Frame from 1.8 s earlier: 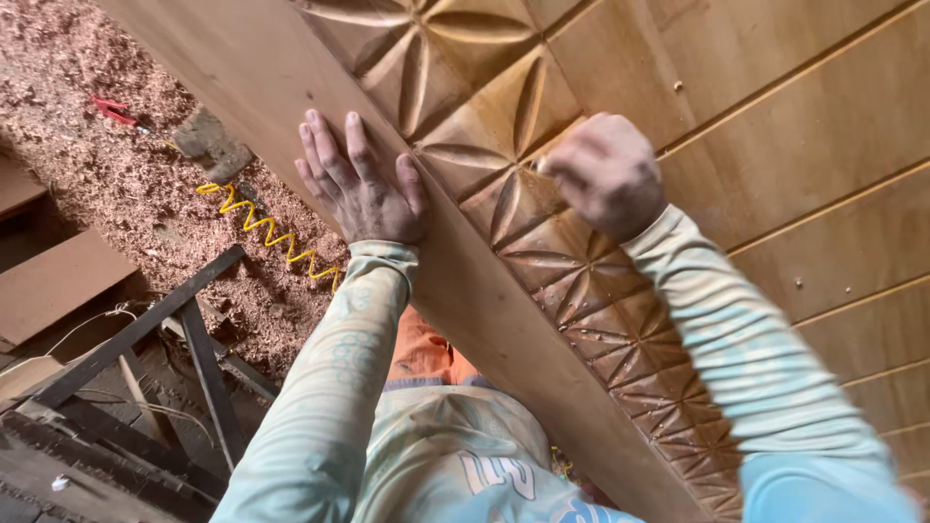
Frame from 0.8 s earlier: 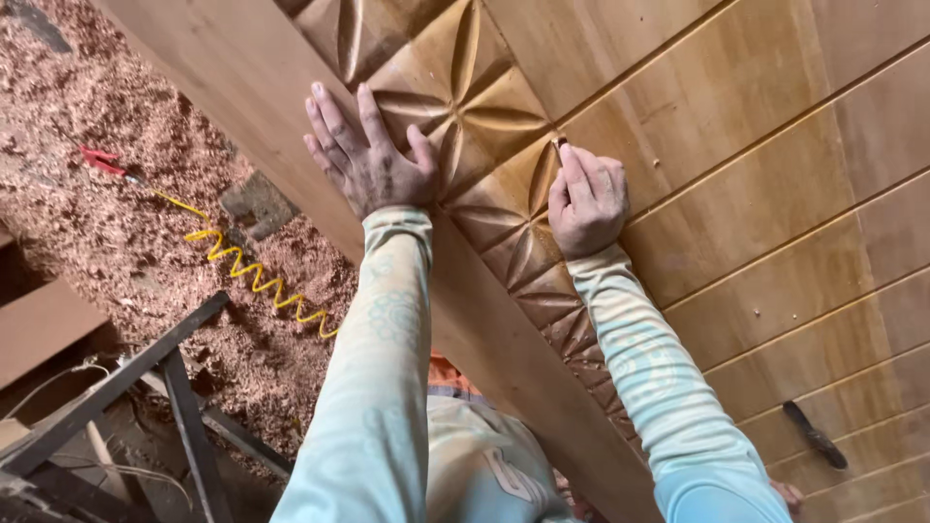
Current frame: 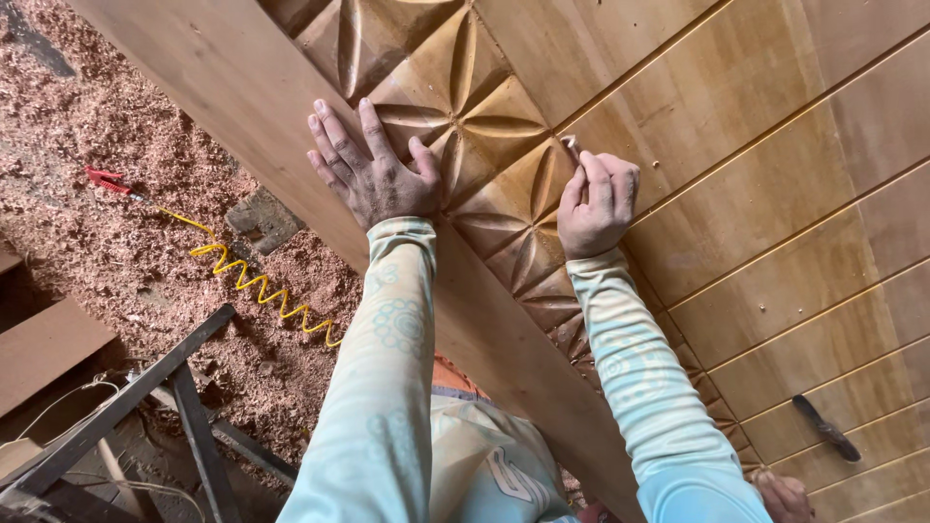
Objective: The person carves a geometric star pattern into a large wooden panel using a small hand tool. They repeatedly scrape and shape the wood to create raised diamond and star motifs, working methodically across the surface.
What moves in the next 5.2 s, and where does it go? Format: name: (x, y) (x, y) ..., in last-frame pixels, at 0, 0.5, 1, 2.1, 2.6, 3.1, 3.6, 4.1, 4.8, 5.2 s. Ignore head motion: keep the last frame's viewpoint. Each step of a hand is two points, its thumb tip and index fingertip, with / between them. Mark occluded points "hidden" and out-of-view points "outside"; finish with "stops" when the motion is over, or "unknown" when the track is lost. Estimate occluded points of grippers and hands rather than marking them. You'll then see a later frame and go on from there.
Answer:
small folded brown sandpaper: (573, 148) (545, 169) (568, 164) (549, 152) (544, 147) (548, 153) (547, 150) hidden hidden (609, 250)
left hand: (415, 142)/(359, 98) (416, 141)/(360, 97) (414, 140)/(359, 96) (410, 136)/(354, 91) (406, 136)/(351, 91) (409, 137)/(354, 90) (408, 133)/(350, 88) (408, 133)/(353, 88) (410, 132)/(355, 85) (408, 126)/(355, 77)
right hand: (583, 169)/(585, 153) (544, 189)/(550, 167) (569, 169)/(578, 154) (531, 211)/(550, 144) (523, 228)/(553, 151) (525, 227)/(552, 149) (527, 226)/(552, 147) (516, 220)/(546, 143) (527, 207)/(550, 144) (617, 279)/(614, 246)

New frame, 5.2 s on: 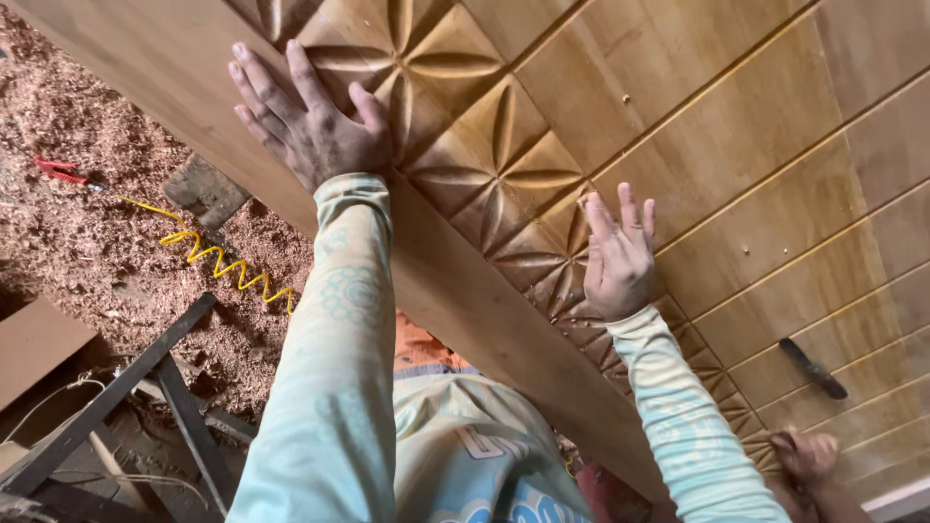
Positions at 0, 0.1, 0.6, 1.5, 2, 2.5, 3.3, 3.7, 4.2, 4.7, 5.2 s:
small folded brown sandpaper: (586, 203) (601, 210) (561, 172) (586, 224) (582, 234) (585, 208) (586, 208) (580, 232) (589, 205) (584, 216) (586, 209)
left hand: (355, 91)/(286, 41) (354, 89)/(286, 38) (355, 87)/(287, 35) (348, 84)/(271, 35) (346, 74)/(269, 28) (350, 79)/(272, 34) (353, 75)/(286, 35) (350, 68)/(282, 24) (354, 71)/(284, 27) (353, 62)/(270, 25) (355, 76)/(274, 35)
right hand: (597, 234)/(590, 198) (608, 240)/(607, 203) (581, 204)/(567, 176) (539, 254)/(586, 215) (532, 264)/(585, 214) (535, 247)/(585, 198) (530, 255)/(582, 207) (534, 259)/(582, 214) (534, 241)/(587, 196) (532, 254)/(586, 206) (535, 242)/(585, 199)

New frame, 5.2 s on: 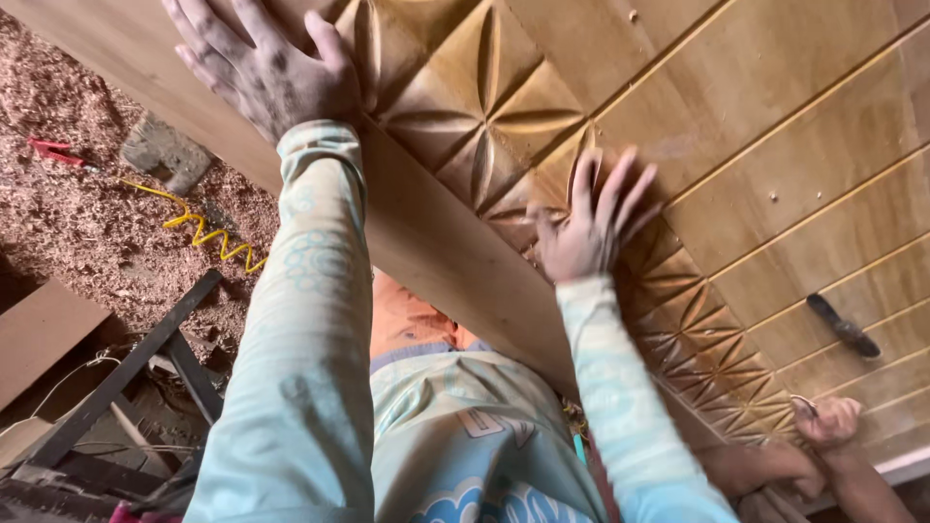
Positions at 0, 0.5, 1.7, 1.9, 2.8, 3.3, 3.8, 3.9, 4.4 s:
small folded brown sandpaper: (587, 166) (586, 167) (586, 181) (584, 181) (597, 149) (584, 207) (625, 152) (602, 165) (553, 220)
left hand: (312, 19)/outside (310, 7)/outside (317, 11)/outside (310, 1)/outside (319, 12)/outside (314, 2)/outside (311, 12)/outside (310, 7)/outside (364, 91)/(301, 76)
right hand: (530, 205)/(587, 154) (527, 220)/(586, 165) (530, 206)/(592, 150) (529, 220)/(591, 164) (537, 202)/(593, 149) (536, 216)/(586, 170) (638, 173)/(655, 147) (607, 188)/(632, 159) (561, 243)/(551, 218)

